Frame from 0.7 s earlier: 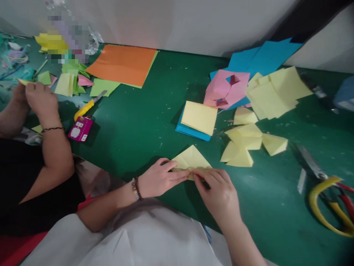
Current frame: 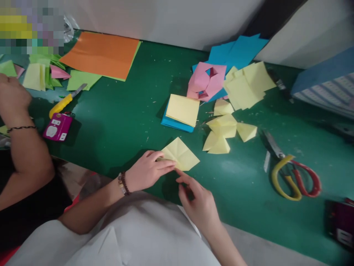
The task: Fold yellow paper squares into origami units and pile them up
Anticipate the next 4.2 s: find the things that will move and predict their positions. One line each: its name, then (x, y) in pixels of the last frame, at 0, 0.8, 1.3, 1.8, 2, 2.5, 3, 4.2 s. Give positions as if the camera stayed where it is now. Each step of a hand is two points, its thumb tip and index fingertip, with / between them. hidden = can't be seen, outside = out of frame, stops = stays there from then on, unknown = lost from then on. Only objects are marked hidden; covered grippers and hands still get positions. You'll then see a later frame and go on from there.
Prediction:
left hand: (164, 169)/(176, 166) (163, 168)/(177, 166) (158, 169)/(179, 154) (161, 173)/(177, 170) (163, 176)/(173, 171) (167, 185)/(173, 170) (166, 183)/(172, 174) (168, 186)/(176, 173)
right hand: (184, 186)/(179, 183) (190, 180)/(186, 175) (170, 169)/(170, 175) (207, 163)/(198, 156) (202, 164)/(191, 159) (190, 178)/(182, 177) (183, 163)/(180, 158) (182, 160)/(181, 155)

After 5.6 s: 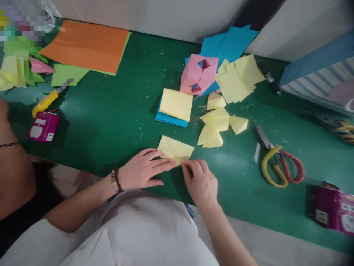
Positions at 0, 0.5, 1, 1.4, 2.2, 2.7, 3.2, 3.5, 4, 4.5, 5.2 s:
yellow origami paper: (175, 151) (175, 151) (175, 154) (177, 156) (175, 154) (175, 154) (177, 154) (177, 155) (178, 155) (178, 162) (174, 162)
left hand: (164, 182)/(176, 164) (165, 180)/(176, 164) (162, 178)/(167, 165) (161, 180)/(167, 168) (162, 181)/(170, 170) (162, 183)/(169, 170) (163, 185)/(170, 170) (163, 186)/(170, 170) (162, 185)/(170, 170) (158, 186)/(163, 174) (163, 185)/(168, 169)
right hand: (185, 163)/(186, 165) (186, 166)/(184, 161) (190, 167)/(182, 166) (184, 170)/(177, 168) (179, 158)/(177, 156) (179, 157)/(177, 158) (183, 174)/(181, 171) (175, 185)/(174, 183) (195, 172)/(197, 171) (200, 158)/(192, 150) (188, 173)/(183, 173)

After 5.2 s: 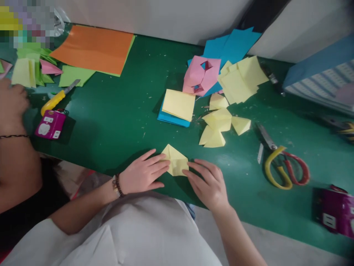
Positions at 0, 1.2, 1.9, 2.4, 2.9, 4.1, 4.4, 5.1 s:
left hand: (164, 184)/(169, 168) (164, 181)/(170, 172) (165, 186)/(177, 173) (164, 186)/(174, 173) (164, 186)/(173, 175) (165, 188)/(175, 174) (165, 188)/(173, 175) (165, 187)/(172, 175)
right hand: (190, 173)/(184, 172) (189, 173)/(185, 168) (186, 164)/(186, 163) (185, 163)/(185, 162) (185, 164)/(184, 162) (188, 178)/(184, 173) (185, 187)/(182, 184) (198, 189)/(199, 184)

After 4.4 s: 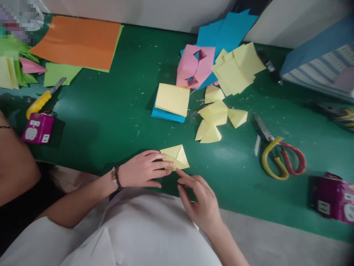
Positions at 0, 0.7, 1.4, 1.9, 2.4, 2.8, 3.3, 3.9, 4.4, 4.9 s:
left hand: (163, 186)/(170, 172) (163, 185)/(169, 173) (162, 188)/(173, 169) (163, 188)/(173, 162) (165, 188)/(175, 170) (167, 185)/(175, 169) (175, 166)/(170, 157) (168, 156)/(170, 144) (166, 155)/(172, 147) (168, 152)/(170, 146)
right hand: (182, 185)/(178, 182) (195, 185)/(196, 181) (191, 167)/(191, 170) (170, 174)/(169, 179) (185, 162)/(184, 164) (192, 161)/(190, 157) (180, 162)/(180, 160) (184, 161)/(191, 157) (185, 157)/(190, 146) (181, 155)/(181, 148)

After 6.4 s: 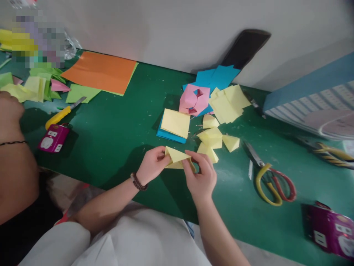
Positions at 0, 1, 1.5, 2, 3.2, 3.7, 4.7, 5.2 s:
yellow origami paper: (178, 158) (182, 160) (175, 160) (172, 160) (176, 156) (172, 155) (177, 164) (179, 168)
left hand: (174, 156)/(174, 156) (175, 160)/(166, 158) (169, 153)/(165, 148) (179, 162)/(170, 138) (169, 154)/(176, 147) (173, 150)/(177, 152) (176, 157)/(174, 156) (177, 157)/(176, 158)
right hand: (185, 158)/(185, 151) (194, 155)/(192, 154) (185, 162)/(184, 154) (185, 163)/(182, 158) (181, 159)/(181, 153) (177, 165)/(169, 159) (182, 163)/(183, 156) (181, 164)/(181, 159)

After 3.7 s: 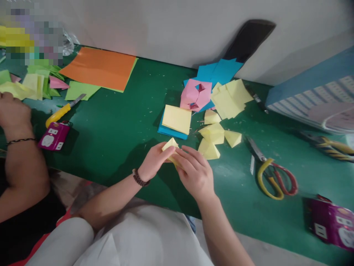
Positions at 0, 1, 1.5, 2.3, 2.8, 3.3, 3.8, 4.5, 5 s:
yellow origami paper: (173, 151) (179, 160) (181, 164) (188, 171) (187, 162) (185, 161) (183, 160) stops
left hand: (175, 146)/(178, 148) (178, 152)/(176, 152) (178, 153)/(178, 154) (180, 160)/(185, 158) (180, 163)/(185, 151) (183, 161)/(182, 154) (175, 159)/(181, 148) (172, 158)/(174, 153) (172, 156)/(172, 155)
right hand: (179, 161)/(170, 155) (184, 159)/(185, 152) (182, 160)/(183, 155) (184, 163)/(187, 157) (188, 162)/(188, 153) (186, 156)/(185, 151) (186, 155)/(183, 149) (189, 154)/(190, 141) (183, 152)/(182, 151)

